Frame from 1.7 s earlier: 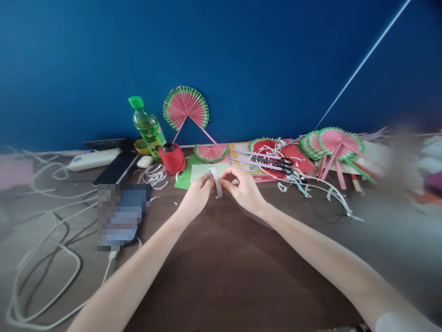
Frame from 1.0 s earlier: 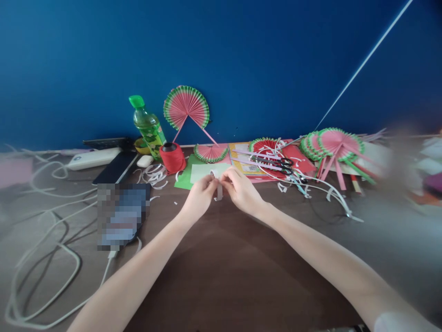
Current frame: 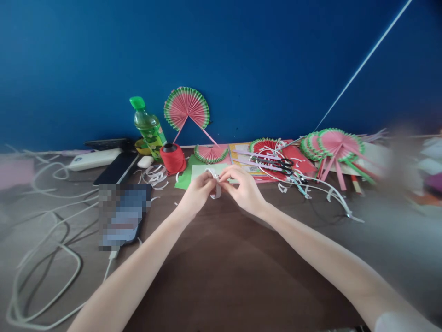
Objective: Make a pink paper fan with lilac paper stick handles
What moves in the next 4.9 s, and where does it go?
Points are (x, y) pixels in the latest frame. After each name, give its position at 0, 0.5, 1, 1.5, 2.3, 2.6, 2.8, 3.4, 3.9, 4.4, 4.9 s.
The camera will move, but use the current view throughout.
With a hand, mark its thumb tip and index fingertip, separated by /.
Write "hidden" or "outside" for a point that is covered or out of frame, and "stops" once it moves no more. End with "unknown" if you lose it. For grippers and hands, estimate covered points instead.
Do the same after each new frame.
white double-sided tape roll: (216, 185) (213, 183) (207, 178) (210, 183) (213, 182) (216, 184) (219, 186) (219, 184) (218, 186) (212, 184) (194, 190)
white strip of double-sided tape: hidden hidden hidden hidden (219, 172) (223, 171) (226, 170) (218, 182) (226, 173) (237, 173) hidden
left hand: (220, 180)/(221, 181) (213, 175)/(216, 177) (215, 182)/(215, 170) (216, 178)/(219, 171) (219, 185)/(221, 171) (218, 181)/(224, 180) (217, 181)/(223, 180) (220, 181)/(224, 177) (216, 174)/(221, 172) (206, 170)/(211, 163) (179, 181)/(183, 174)
right hand: (221, 181)/(223, 185) (218, 186)/(220, 190) (219, 184)/(221, 188) (220, 182)/(220, 185) (226, 174)/(227, 175) (231, 167)/(233, 169) (231, 164)/(236, 167) (222, 185)/(220, 187) (231, 167)/(236, 169) (243, 157)/(247, 160) (230, 147)/(229, 145)

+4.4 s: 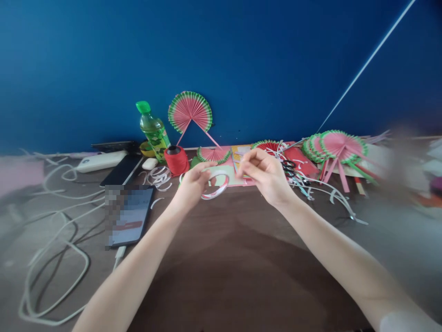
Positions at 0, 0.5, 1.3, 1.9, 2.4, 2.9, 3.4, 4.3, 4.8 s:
white double-sided tape roll: (215, 185) (195, 191) (173, 198) (183, 199) stops
pink pleated paper fan with green edge: (213, 156) (213, 156) (211, 156) (210, 155) (210, 180) (208, 175) (204, 177) (216, 180) (216, 181)
left hand: (208, 171)/(213, 165) (182, 182)/(186, 176) (188, 176)/(191, 174) (192, 167)/(197, 164) (207, 172)/(208, 174) (208, 162)/(202, 158) (206, 166)/(209, 167) (218, 178)/(217, 172) (220, 182)/(219, 170)
right hand: (245, 159)/(248, 162) (232, 149)/(231, 147) (226, 155)/(224, 156) (227, 151)/(225, 151) (227, 164)/(230, 170) (221, 169)/(220, 175) (226, 162)/(217, 162) (215, 176)/(224, 168) (214, 174)/(231, 168)

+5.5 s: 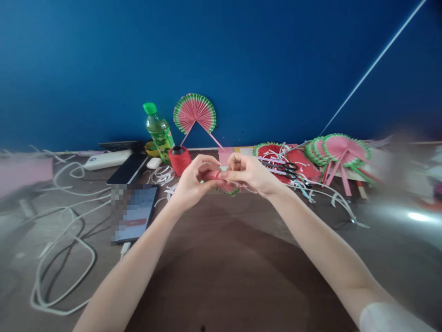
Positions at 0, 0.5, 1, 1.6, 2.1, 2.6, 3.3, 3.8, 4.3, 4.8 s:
pink pleated paper fan with green edge: (221, 181) (224, 184) (220, 182) (219, 182) (216, 180) (214, 176) (214, 175) (217, 175) stops
white strip of double-sided tape: (229, 180) (233, 181) (232, 182) (230, 181) (222, 177) (217, 173) (217, 170) (218, 171) stops
left hand: (224, 184)/(217, 166) (225, 182)/(219, 172) (220, 177)/(216, 172) (219, 177)/(213, 172) (217, 175)/(213, 172) (213, 172)/(208, 168) (211, 171)/(207, 154) (213, 175)/(213, 170) (216, 175)/(217, 171) (218, 175)/(219, 170)
right hand: (219, 177)/(235, 170) (216, 176)/(234, 172) (224, 182)/(235, 175) (224, 185)/(233, 177) (221, 184)/(230, 181) (224, 183)/(227, 180) (229, 179)/(228, 172) (233, 175)/(233, 172) (232, 170)/(233, 173) (225, 175)/(236, 174)

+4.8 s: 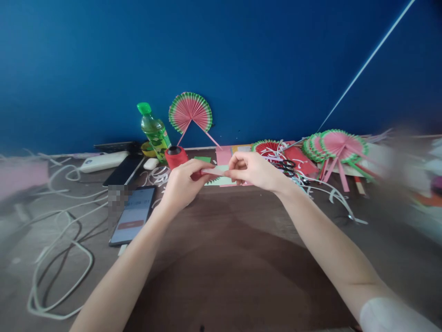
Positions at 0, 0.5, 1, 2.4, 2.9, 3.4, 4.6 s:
pink pleated paper fan with green edge: (215, 173) (215, 173) (218, 173) (219, 179) (217, 178) (220, 182) (220, 188)
left hand: (213, 174)/(214, 169) (211, 175)/(209, 171) (210, 178)/(209, 174) (225, 181)/(221, 182) (224, 180)/(219, 179) (222, 183)/(220, 185) (220, 185)/(217, 197)
right hand: (220, 175)/(232, 173) (222, 172)/(229, 171) (228, 171)/(236, 169) (226, 181)/(229, 174) (225, 178)/(231, 170) (230, 186)/(230, 189) (231, 190)/(232, 197)

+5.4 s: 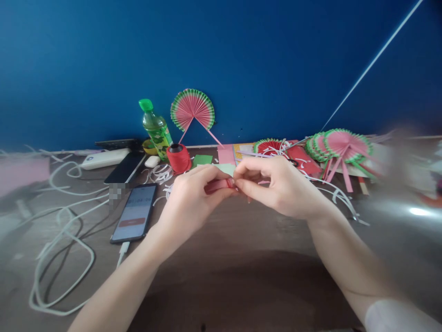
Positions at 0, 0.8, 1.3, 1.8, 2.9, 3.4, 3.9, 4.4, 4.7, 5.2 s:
pink pleated paper fan with green edge: (221, 185) (222, 185) (223, 188) (220, 184) (219, 169) (223, 171) (224, 172) stops
left hand: (231, 187)/(226, 189) (228, 184)/(223, 189) (217, 185)/(218, 195) (224, 186)/(219, 190) (213, 172)/(211, 170) (216, 174)/(213, 171) (214, 174)/(214, 171) (213, 174)/(211, 172) (215, 174)/(212, 174) (221, 176)/(220, 179)
right hand: (239, 185)/(239, 192) (238, 184)/(237, 187) (234, 187)/(231, 194) (231, 183)/(231, 186) (293, 152)/(291, 153) (248, 160)/(240, 156) (243, 170)/(243, 168) (245, 170)/(245, 172) (241, 172)/(242, 173) (233, 174)/(234, 177)

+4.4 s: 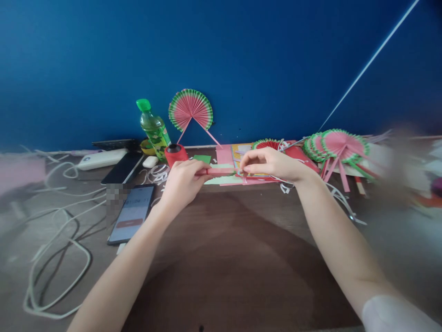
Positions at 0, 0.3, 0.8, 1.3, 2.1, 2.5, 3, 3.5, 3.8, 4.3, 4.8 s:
pink pleated paper fan with green edge: (221, 172) (222, 174) (224, 175) (231, 184) (218, 174) (216, 170) (217, 173) (217, 174) (215, 174) (213, 174) (208, 174)
lilac paper stick: (258, 156) (258, 156) (258, 156) (258, 156) (258, 156) (256, 156) (240, 149) (231, 165) (231, 166) (230, 166) (223, 168)
left hand: (211, 174)/(209, 172) (213, 174)/(210, 174) (219, 176)/(218, 180) (226, 187)/(226, 190) (215, 170)/(214, 166) (209, 170)/(208, 165) (209, 173)/(209, 168) (210, 174)/(208, 168) (210, 172)/(209, 168) (211, 168)/(210, 164) (203, 161)/(202, 159)
right hand: (243, 170)/(243, 172) (239, 172)/(240, 173) (231, 174)/(232, 177) (233, 189)/(219, 191) (227, 178)/(236, 176) (254, 163)/(250, 160) (245, 155)/(233, 146) (237, 170)/(222, 167) (237, 171)/(221, 167) (236, 172)/(221, 168) (226, 176)/(212, 170)

